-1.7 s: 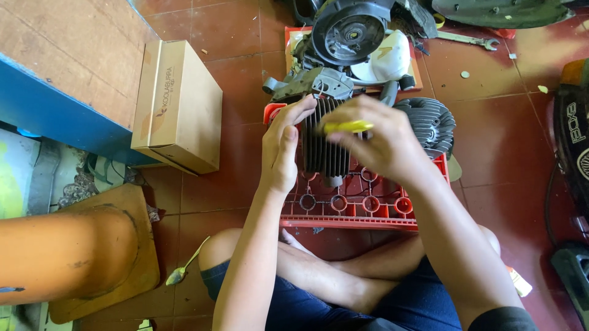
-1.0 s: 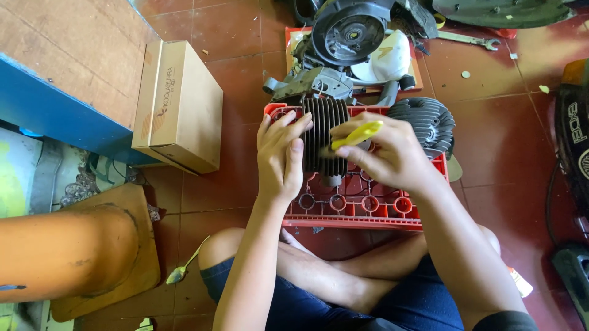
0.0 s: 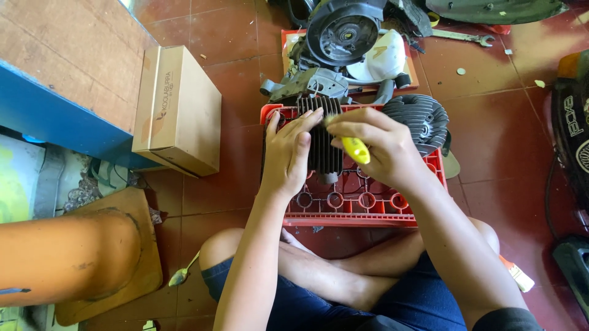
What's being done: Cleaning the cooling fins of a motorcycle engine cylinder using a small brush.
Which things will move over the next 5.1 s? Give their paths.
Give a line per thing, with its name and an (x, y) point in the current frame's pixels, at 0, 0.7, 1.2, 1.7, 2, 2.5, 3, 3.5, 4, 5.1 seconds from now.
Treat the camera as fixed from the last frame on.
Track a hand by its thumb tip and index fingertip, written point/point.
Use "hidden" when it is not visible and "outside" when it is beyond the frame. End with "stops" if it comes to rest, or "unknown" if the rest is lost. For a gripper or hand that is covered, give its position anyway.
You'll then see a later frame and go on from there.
yellow-handled paintbrush: (350, 143) (359, 158) (351, 174) (340, 183) (345, 179) (343, 191) (342, 202) (344, 219) (354, 213) (361, 178)
left hand: (304, 135)/(324, 109) (311, 138)/(328, 112) (309, 145)/(327, 119) (306, 140)/(326, 117) (305, 140)/(325, 118) (308, 139)/(327, 119) (310, 138)/(329, 119) (314, 138)/(328, 118) (315, 150)/(303, 124) (324, 114)/(318, 133)
right hand: (335, 142)/(330, 131) (344, 155)/(336, 145) (336, 168)/(330, 158) (329, 183)/(323, 173) (333, 176)/(323, 166) (333, 189)/(321, 179) (330, 200)/(324, 193) (336, 217)/(327, 209) (338, 206)/(333, 203) (344, 177)/(341, 171)

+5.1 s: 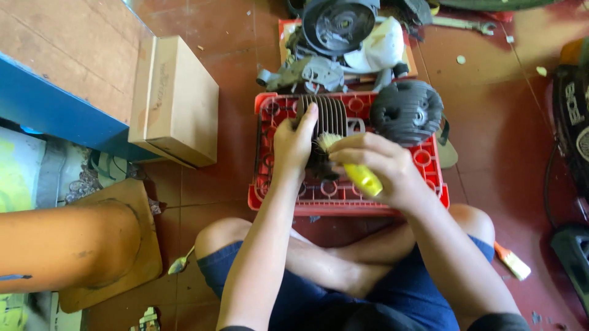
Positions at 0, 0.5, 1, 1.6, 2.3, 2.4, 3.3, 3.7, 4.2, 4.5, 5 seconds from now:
yellow-handled paintbrush: (352, 167) (364, 190) (390, 179) (381, 168) (406, 161) (387, 164) (386, 177) (377, 174) (336, 189) (339, 209) (388, 185)
finned engine cylinder barrel: (322, 129) (333, 130) (340, 128) (332, 128) (328, 131) stops
left hand: (319, 106)/(314, 125) (326, 120)/(298, 109) (333, 129)/(322, 112) (336, 134)/(336, 117) (313, 132)/(324, 122) (313, 135)/(325, 123) (311, 164)/(336, 140) (306, 162)/(335, 141) (302, 158)/(333, 140) (295, 156)/(335, 141) (303, 159)/(335, 141)
right hand: (336, 167)/(333, 160) (348, 192)/(346, 183) (372, 180)/(370, 172) (377, 173)/(377, 165) (386, 161)/(387, 150) (362, 163)/(368, 155) (365, 173)/(366, 163) (351, 173)/(355, 164) (332, 177)/(324, 171) (331, 215)/(322, 200) (362, 181)/(364, 175)

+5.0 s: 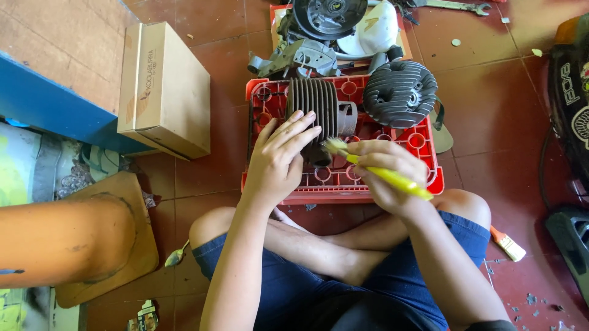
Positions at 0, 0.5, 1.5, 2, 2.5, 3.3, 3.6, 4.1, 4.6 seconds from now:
yellow-handled paintbrush: (377, 170) (374, 175) (327, 149) (303, 124) (271, 95) (323, 101) (282, 76) (273, 86) (286, 75)
finned engine cylinder barrel: (315, 118) (314, 118) (276, 126) (261, 129) (257, 125) (312, 133) (311, 137) (303, 129) (308, 131)
left hand: (292, 148)/(324, 128) (330, 144)/(322, 130) (243, 143)/(246, 132) (244, 142)/(232, 133) (245, 138)/(230, 125) (280, 135)/(285, 116) (262, 105)/(294, 106) (257, 96)/(288, 104) (261, 104)/(292, 104)
right hand: (352, 168)/(353, 161) (351, 172)/(357, 166) (305, 148)/(316, 140) (283, 126)/(289, 122) (266, 103)/(261, 104) (305, 110)/(310, 105) (270, 102)/(273, 85) (264, 112)/(268, 97) (283, 98)/(283, 81)

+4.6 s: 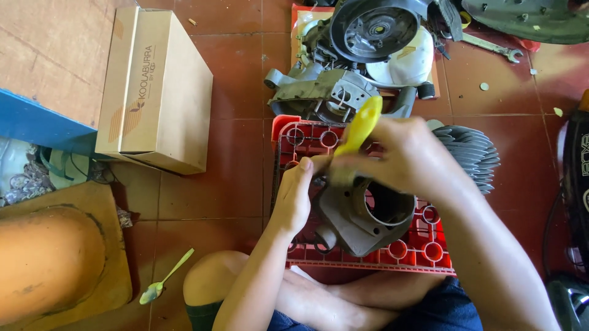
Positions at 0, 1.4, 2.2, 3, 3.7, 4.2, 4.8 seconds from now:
yellow-handled paintbrush: (355, 138) (386, 119) (414, 119) (434, 122) (439, 131) (450, 127) (449, 135)
finned engine cylinder barrel: (363, 206) (366, 205) (368, 209) (366, 214) (368, 216) (369, 216) (374, 217)
left hand: (304, 156)/(341, 161) (317, 168)/(344, 152) (345, 192)/(354, 173) (364, 188)/(368, 176) (370, 170)/(375, 174) (376, 176)/(384, 176) (382, 167)/(399, 168)
right hand: (344, 166)/(349, 144) (365, 148)/(372, 127) (394, 139)/(408, 127) (414, 137)/(425, 124) (419, 144)/(432, 130) (423, 139)/(438, 124) (426, 145)/(443, 129)

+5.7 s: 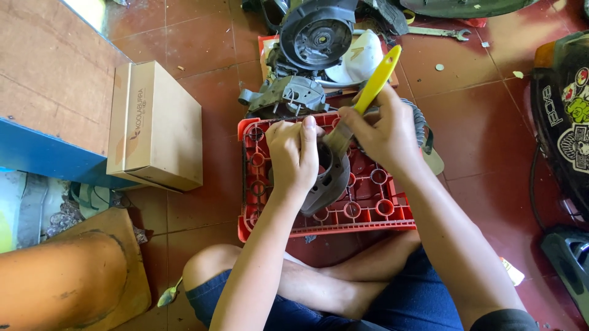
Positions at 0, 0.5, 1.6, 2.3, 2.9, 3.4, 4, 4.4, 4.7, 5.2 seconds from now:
yellow-handled paintbrush: (364, 101) (365, 106) (372, 115) (382, 126) (384, 129) (392, 137) (378, 147) (379, 150) stops
left hand: (309, 120)/(325, 135) (300, 129)/(323, 132) (304, 136)/(322, 129) (307, 144)/(322, 133) (308, 141)/(322, 131) (307, 142)/(321, 132) (312, 145)/(324, 131) (306, 143)/(320, 129) (306, 142)/(320, 128) (301, 142)/(320, 128)
right hand: (344, 109)/(357, 96) (349, 112)/(362, 98) (348, 120)/(364, 108) (359, 127)/(372, 120) (369, 127)/(379, 122) (373, 133)/(383, 129) (359, 145)/(369, 140) (362, 147)/(372, 141) stops

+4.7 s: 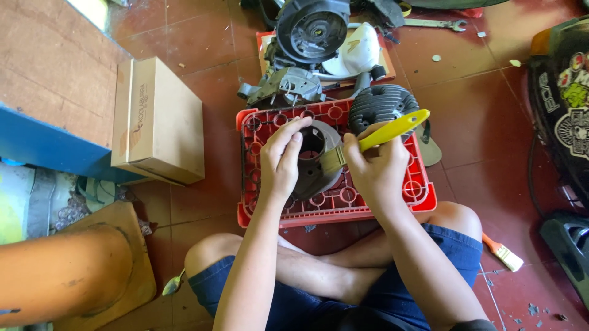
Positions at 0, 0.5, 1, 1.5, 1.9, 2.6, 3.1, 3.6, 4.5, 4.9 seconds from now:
yellow-handled paintbrush: (373, 141) (369, 141) (374, 148) (378, 148) (366, 159) (368, 166) (368, 172) (366, 167) (375, 166) (377, 160)
left hand: (298, 131)/(312, 118) (293, 130)/(312, 118) (299, 134)/(313, 116) (295, 146)/(289, 126) (294, 145)/(292, 127) (289, 145)/(293, 122) (291, 145)/(293, 123) (292, 144)/(294, 120) (292, 146)/(292, 127) (288, 152)/(288, 136)
right hand: (352, 136)/(365, 129) (352, 138)/(362, 132) (356, 144)/(365, 141) (353, 143)/(361, 140) (337, 156)/(349, 151) (346, 169)/(344, 160) (339, 173)/(350, 161) (347, 163)/(355, 158) (350, 160)/(360, 152) (351, 156)/(363, 151)

